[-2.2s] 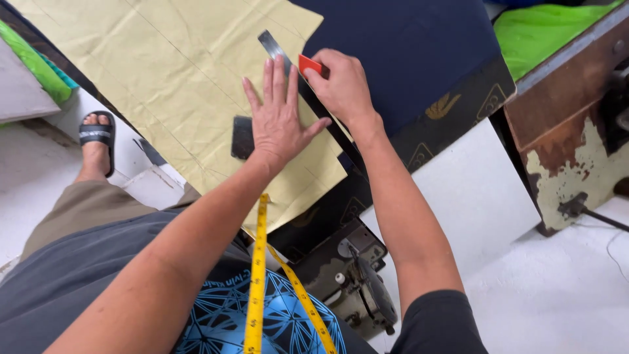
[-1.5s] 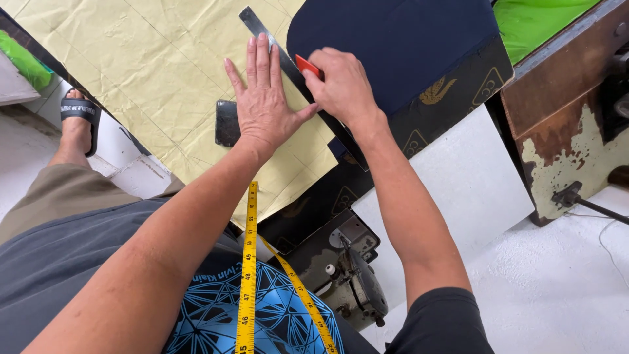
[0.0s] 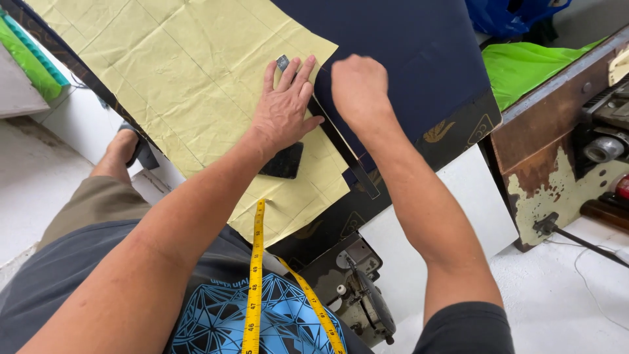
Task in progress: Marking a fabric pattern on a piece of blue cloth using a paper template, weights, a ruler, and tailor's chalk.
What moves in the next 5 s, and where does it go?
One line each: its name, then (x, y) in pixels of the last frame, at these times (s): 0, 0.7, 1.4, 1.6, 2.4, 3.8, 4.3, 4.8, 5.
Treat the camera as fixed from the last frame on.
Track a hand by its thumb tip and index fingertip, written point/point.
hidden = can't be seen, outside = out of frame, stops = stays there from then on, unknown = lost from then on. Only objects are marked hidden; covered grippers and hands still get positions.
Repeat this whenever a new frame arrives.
red tailor's chalk: hidden (329, 73) (321, 80) (322, 84) (357, 112) outside outside outside outside
long dark metal ruler: (328, 126) (312, 120) (315, 126) (315, 124) (325, 130) outside outside outside outside
left hand: (321, 122)/(303, 96) (317, 64)/(307, 55) (316, 64)/(307, 54) (316, 63)/(308, 53) (313, 99)/(312, 44) outside outside outside outside
right hand: (348, 80)/(344, 85) (328, 65)/(325, 82) (320, 75)/(330, 93) (319, 81)/(330, 95) (353, 108)/(360, 123) outside outside outside outside

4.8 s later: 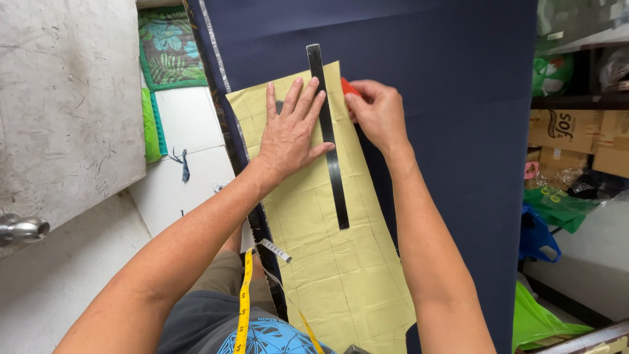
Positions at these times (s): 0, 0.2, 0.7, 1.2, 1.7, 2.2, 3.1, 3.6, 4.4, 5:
red tailor's chalk: (349, 89) (342, 64) (345, 81) (342, 74) (345, 85) (352, 118) (371, 176) (389, 233) (401, 259) (415, 292)
long dark metal ruler: (327, 137) (328, 137) (328, 135) (326, 136) (329, 136) (333, 142) (362, 222) (362, 225) (389, 284) (388, 283)
left hand: (333, 148)/(324, 95) (331, 147)/(323, 92) (330, 147)/(324, 92) (329, 148)/(323, 93) (334, 153)/(322, 93) (343, 154)/(320, 92) (373, 234)/(352, 189) (376, 238)/(352, 189) (398, 293)/(379, 256) (398, 292)/(377, 254)
right hand: (346, 96)/(343, 86) (343, 71)/(338, 72) (345, 86)/(343, 90) (344, 79)/(341, 84) (345, 91)/(342, 96) (352, 124)/(351, 130) (371, 182)/(368, 184) (390, 240)/(389, 246) (405, 265)/(400, 267) (418, 297)/(415, 302)

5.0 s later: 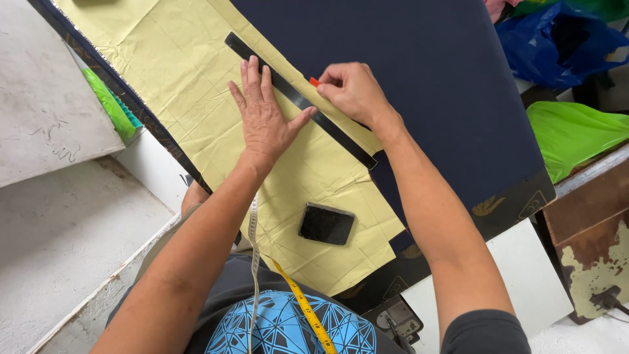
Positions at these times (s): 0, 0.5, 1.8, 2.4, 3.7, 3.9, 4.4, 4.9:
red tailor's chalk: (314, 83) (334, 100) (390, 145) (343, 228) (289, 286) (288, 291) (285, 288) (297, 295)
long dark metal ruler: (300, 100) (332, 127) (344, 134) (336, 136) (309, 269) (309, 272) (307, 270) (311, 277)
left hand: (318, 107)/(266, 65) (348, 133)/(296, 93) (361, 141)/(311, 103) (307, 128)/(304, 110) (301, 267)/(325, 288) (301, 269)/(325, 290) stops
right hand: (323, 88)/(324, 98) (339, 94)/(339, 109) (393, 145)/(398, 156) (340, 228)/(344, 223) (288, 291)/(290, 286) (291, 284)/(294, 282) (290, 280)/(284, 277) (301, 288)/(296, 287)

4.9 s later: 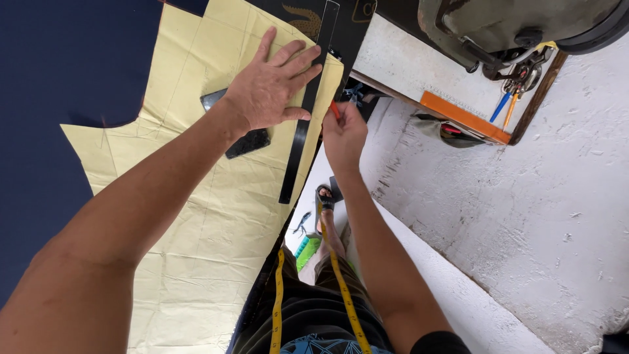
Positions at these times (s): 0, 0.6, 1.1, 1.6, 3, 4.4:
red tailor's chalk: (335, 110) (340, 53) (322, 132) (325, 144) (295, 209) (254, 283)
long dark metal ruler: (309, 102) (307, 102) (305, 104) (287, 152) (249, 231) (230, 284)
left hand: (309, 121)/(319, 67) (307, 119)/(318, 67) (307, 121)/(321, 70) (289, 169)/(307, 127) (251, 252)/(267, 216) (228, 310)/(240, 276)
right hand: (326, 109)/(326, 117) (339, 55)/(341, 69) (319, 130)/(320, 139) (315, 142)/(314, 148) (290, 209)/(291, 203) (250, 284)/(252, 279)

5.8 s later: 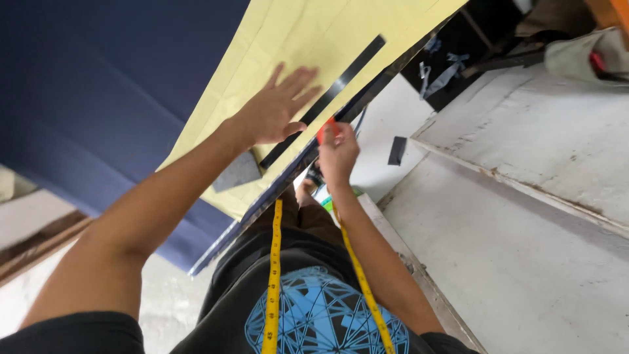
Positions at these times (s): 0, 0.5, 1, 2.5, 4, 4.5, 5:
red tailor's chalk: (327, 130) (285, 158) (335, 132) (298, 148) (269, 183) (258, 197) (248, 207)
long dark metal ruler: (323, 102) (323, 102) (319, 101) (310, 111) (270, 156) (257, 169) (255, 171)
gray irregular stone weight: (239, 172) (222, 151) (216, 148) stops
left hand: (310, 130)/(324, 88) (238, 169)/(228, 136) (299, 122)/(326, 91) (283, 142)/(315, 110) (242, 188)/(273, 156) (228, 203)/(259, 171) (227, 206)/(255, 173)
right hand: (327, 128)/(327, 128) (282, 157)/(285, 156) (339, 133)/(338, 131) (297, 148)/(294, 152) (268, 180)/(267, 181) (256, 192)/(256, 193) (246, 204)/(246, 205)

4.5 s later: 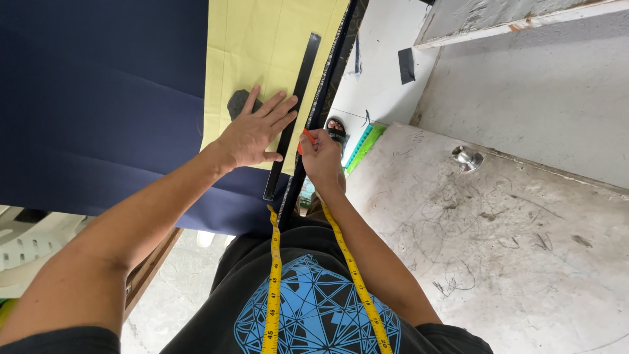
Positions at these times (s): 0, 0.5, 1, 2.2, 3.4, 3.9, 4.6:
red tailor's chalk: (306, 141) (301, 156) (299, 165) (333, 113) (337, 108) hidden hidden
long dark metal ruler: (293, 116) (291, 118) (288, 121) (277, 144) stops
left hand: (282, 158)/(297, 113) (282, 161)/(295, 116) (283, 165)/(290, 120) (322, 168)/(326, 168) (316, 141)/(318, 141) (342, 195)/(348, 190) (203, 135)/(176, 147)
right hand: (302, 136)/(303, 139) (298, 154)/(298, 155) (294, 165)/(293, 166) (309, 96)/(327, 116) (311, 90)/(317, 94) (336, 93)/(328, 83) outside

